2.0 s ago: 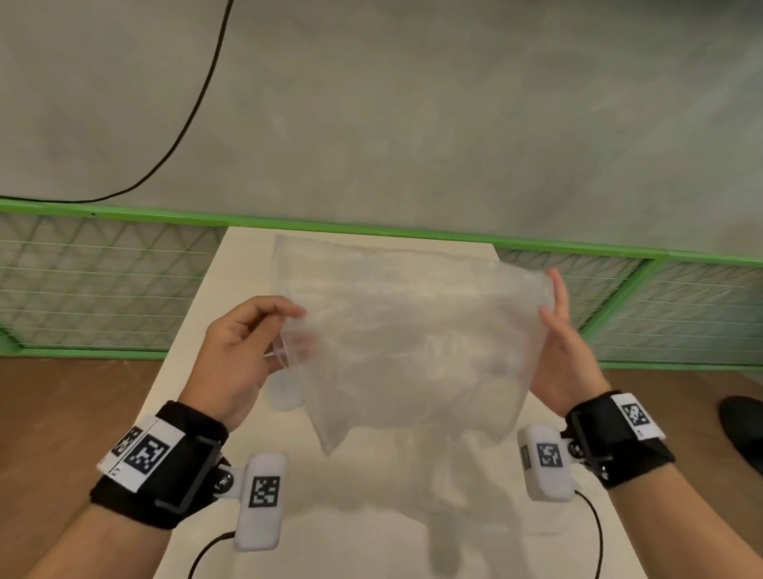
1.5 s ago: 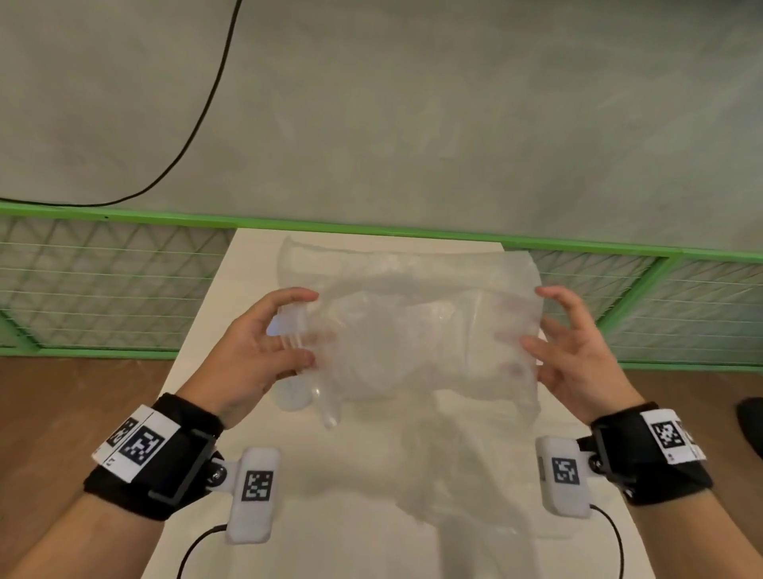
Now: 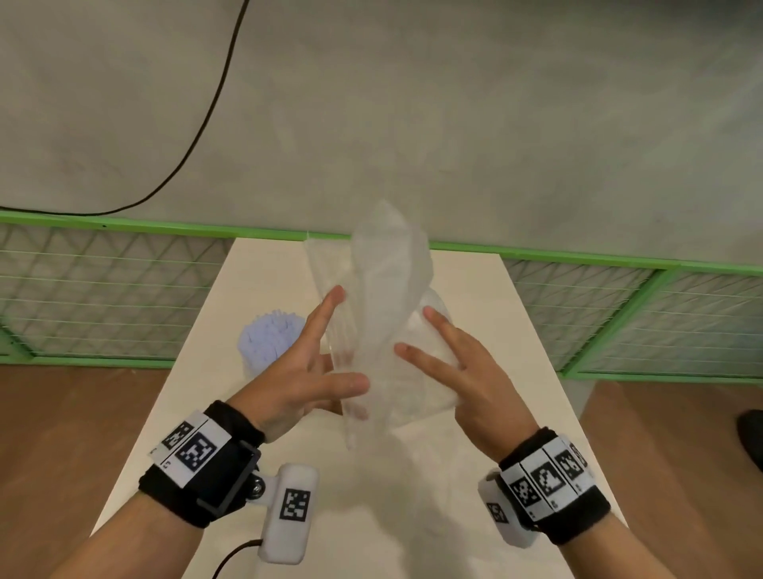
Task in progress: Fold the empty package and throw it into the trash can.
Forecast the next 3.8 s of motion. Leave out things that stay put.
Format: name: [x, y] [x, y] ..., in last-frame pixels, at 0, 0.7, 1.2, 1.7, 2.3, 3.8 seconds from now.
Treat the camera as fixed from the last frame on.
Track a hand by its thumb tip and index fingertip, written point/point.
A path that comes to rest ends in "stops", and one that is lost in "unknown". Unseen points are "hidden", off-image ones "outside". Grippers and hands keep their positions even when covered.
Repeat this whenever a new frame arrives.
frosted empty plastic bag: [384, 322] [402, 358] [393, 344] [397, 377] [398, 343] [397, 325]
left hand: [370, 394]/[348, 286] [360, 411]/[369, 304] [363, 376]/[355, 298] [319, 254]/[334, 278] [341, 345]/[348, 324] [369, 376]/[375, 315]
right hand: [467, 386]/[400, 342] [453, 265]/[457, 284] [429, 325]/[415, 321] [433, 351]/[414, 333] [459, 330]/[429, 305] [451, 341]/[441, 301]

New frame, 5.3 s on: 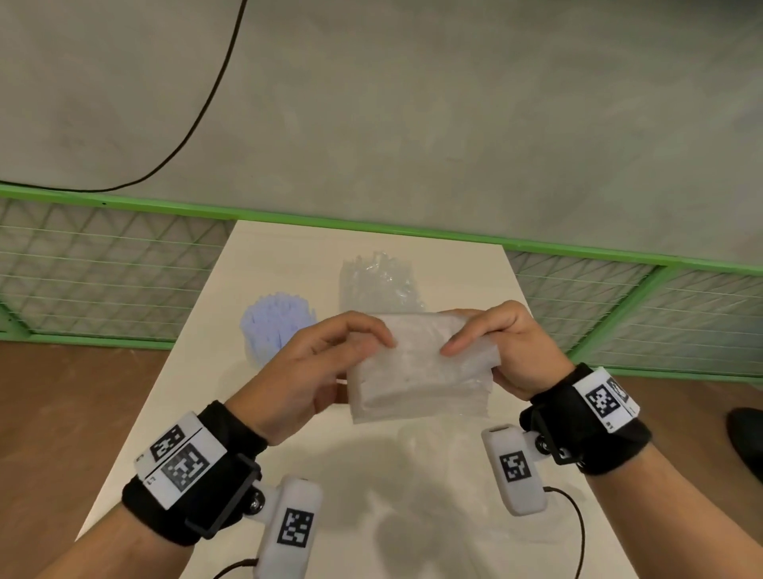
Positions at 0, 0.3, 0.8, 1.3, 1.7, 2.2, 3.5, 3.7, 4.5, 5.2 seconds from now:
frosted empty plastic bag: [420, 365] [410, 353] [417, 353] [357, 400] [333, 427] [372, 392] [313, 283] [303, 328] [356, 338] [405, 405]
clear empty plastic bag with label: [477, 484] [477, 484] [477, 484] [477, 484] [497, 462] [499, 503] [463, 441] [493, 378] [497, 333] [557, 322]
left hand: [376, 349]/[390, 352] [384, 366]/[403, 321] [397, 375]/[418, 318] [322, 418]/[365, 379] [343, 447]/[345, 409] [406, 367]/[415, 365] [339, 293]/[322, 266] [333, 379]/[325, 295] [380, 302]/[389, 301] [410, 361]/[408, 361]
right hand: [456, 358]/[449, 350] [468, 317]/[432, 272] [446, 300]/[428, 321] [411, 468]/[420, 445] [428, 456]/[425, 465] [517, 336]/[535, 343] [465, 403]/[457, 391] [530, 342]/[511, 331] [528, 325]/[503, 313] [563, 356]/[571, 237]

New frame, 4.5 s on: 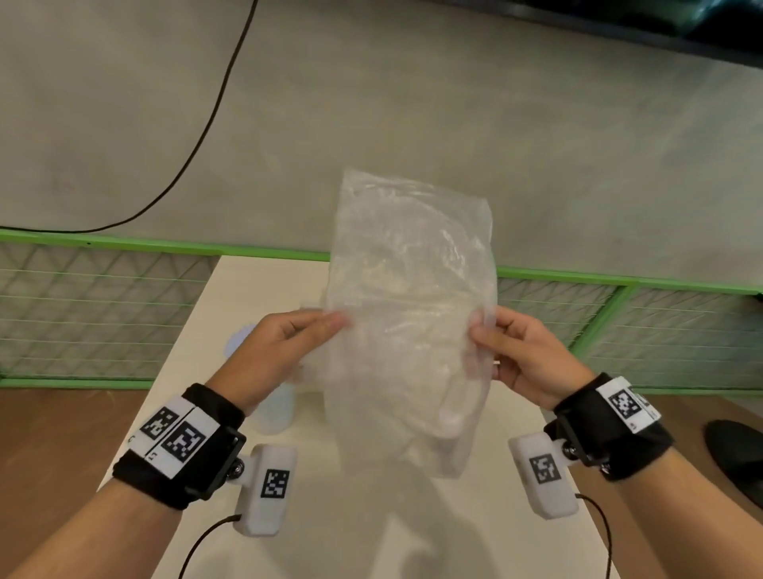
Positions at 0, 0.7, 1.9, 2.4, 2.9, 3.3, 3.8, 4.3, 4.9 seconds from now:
frosted empty plastic bag: [328, 352] [373, 410] [374, 418] [371, 416] [368, 382] [353, 379] [333, 379] [314, 372] [305, 347]
clear empty plastic bag with label: [411, 322] [443, 310] [425, 386] [415, 379] [409, 376] [400, 396] [369, 371] [340, 307] [334, 288]
left hand: [347, 318]/[357, 319] [375, 370]/[375, 372] [352, 369]/[373, 374] [363, 382]/[377, 382] [351, 355]/[362, 352] [345, 352]/[358, 347] [329, 351]/[341, 346] [301, 341]/[318, 331] [293, 312]/[305, 286]
right hand: [476, 334]/[460, 327] [504, 359]/[506, 259] [494, 440]/[494, 298] [470, 363]/[452, 337] [480, 358]/[467, 327] [454, 366]/[434, 350] [430, 357]/[408, 346] [434, 322]/[439, 289] [433, 301]/[420, 285]

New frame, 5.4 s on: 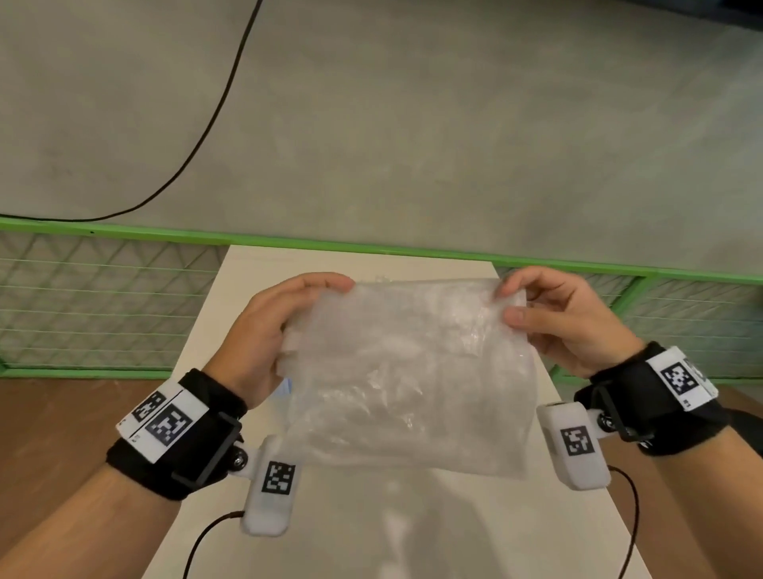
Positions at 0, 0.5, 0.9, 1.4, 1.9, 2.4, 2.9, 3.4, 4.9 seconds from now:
frosted empty plastic bag: [346, 370] [414, 450] [418, 431] [415, 432] [428, 431] [429, 427] [427, 432] [453, 396] [419, 409]
clear empty plastic bag with label: [411, 372] [464, 354] [478, 335] [477, 329] [483, 322] [494, 313] [493, 325] [488, 283] [445, 344]
left hand: [319, 293]/[351, 297] [335, 360]/[393, 356] [404, 376]/[420, 352] [412, 379]/[410, 360] [375, 343]/[427, 366] [418, 341]/[436, 352] [417, 383]/[433, 358] [442, 352]/[444, 305] [416, 324]/[442, 333]
right hand: [514, 320]/[510, 299] [564, 296]/[573, 284] [558, 281]/[542, 259] [545, 317]/[546, 324] [547, 362]/[538, 272] [561, 337]/[545, 293] [559, 389]/[542, 285] [607, 341]/[511, 313] [479, 362]/[449, 331]

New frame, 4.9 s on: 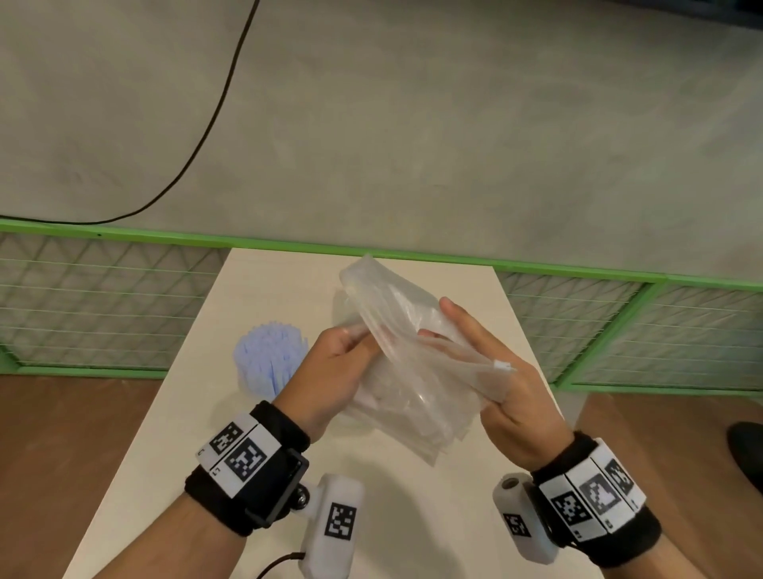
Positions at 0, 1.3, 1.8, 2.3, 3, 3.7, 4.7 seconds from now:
frosted empty plastic bag: [391, 412] [350, 434] [361, 426] [361, 423] [381, 479] [365, 462] [372, 360]
clear empty plastic bag with label: [420, 346] [412, 393] [425, 376] [430, 383] [430, 417] [414, 405] [382, 345]
left hand: [391, 326]/[417, 336] [393, 390]/[381, 404] [399, 380]/[416, 360] [399, 369]/[415, 358] [386, 360]/[400, 413] [393, 329]/[385, 396] [389, 358]/[380, 316]
right hand: [455, 366]/[424, 333] [442, 359]/[465, 341] [430, 321]/[415, 309] [425, 364]/[412, 340] [431, 386]/[421, 391] [479, 392]/[401, 413] [372, 335]/[390, 321]

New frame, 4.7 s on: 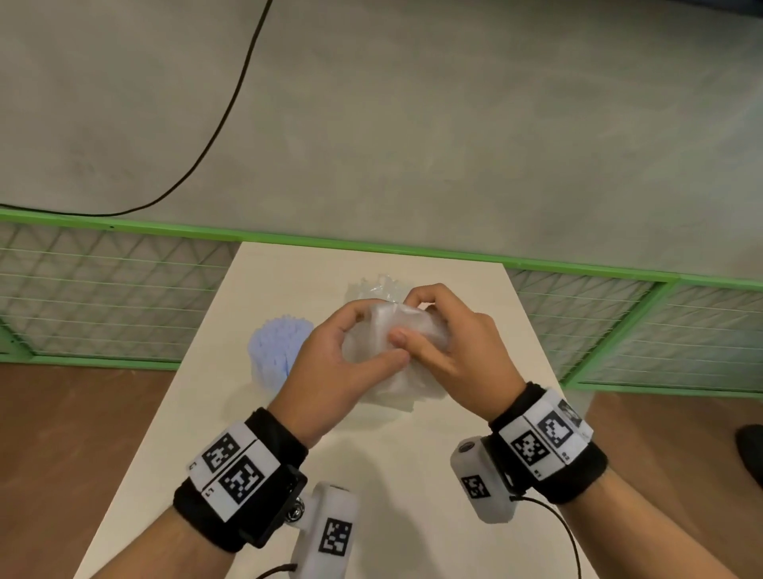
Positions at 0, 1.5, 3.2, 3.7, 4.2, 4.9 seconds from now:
frosted empty plastic bag: [391, 356] [307, 366] hidden outside hidden hidden
clear empty plastic bag with label: [401, 340] [311, 351] hidden outside hidden hidden
cup of blue straws: [280, 356] [280, 356] [280, 356] [280, 356] [280, 356] [308, 367]
left hand: [409, 353]/[399, 312] [328, 364]/[330, 316] unknown
right hand: [391, 331]/[409, 317] [327, 329]/[301, 325] unknown

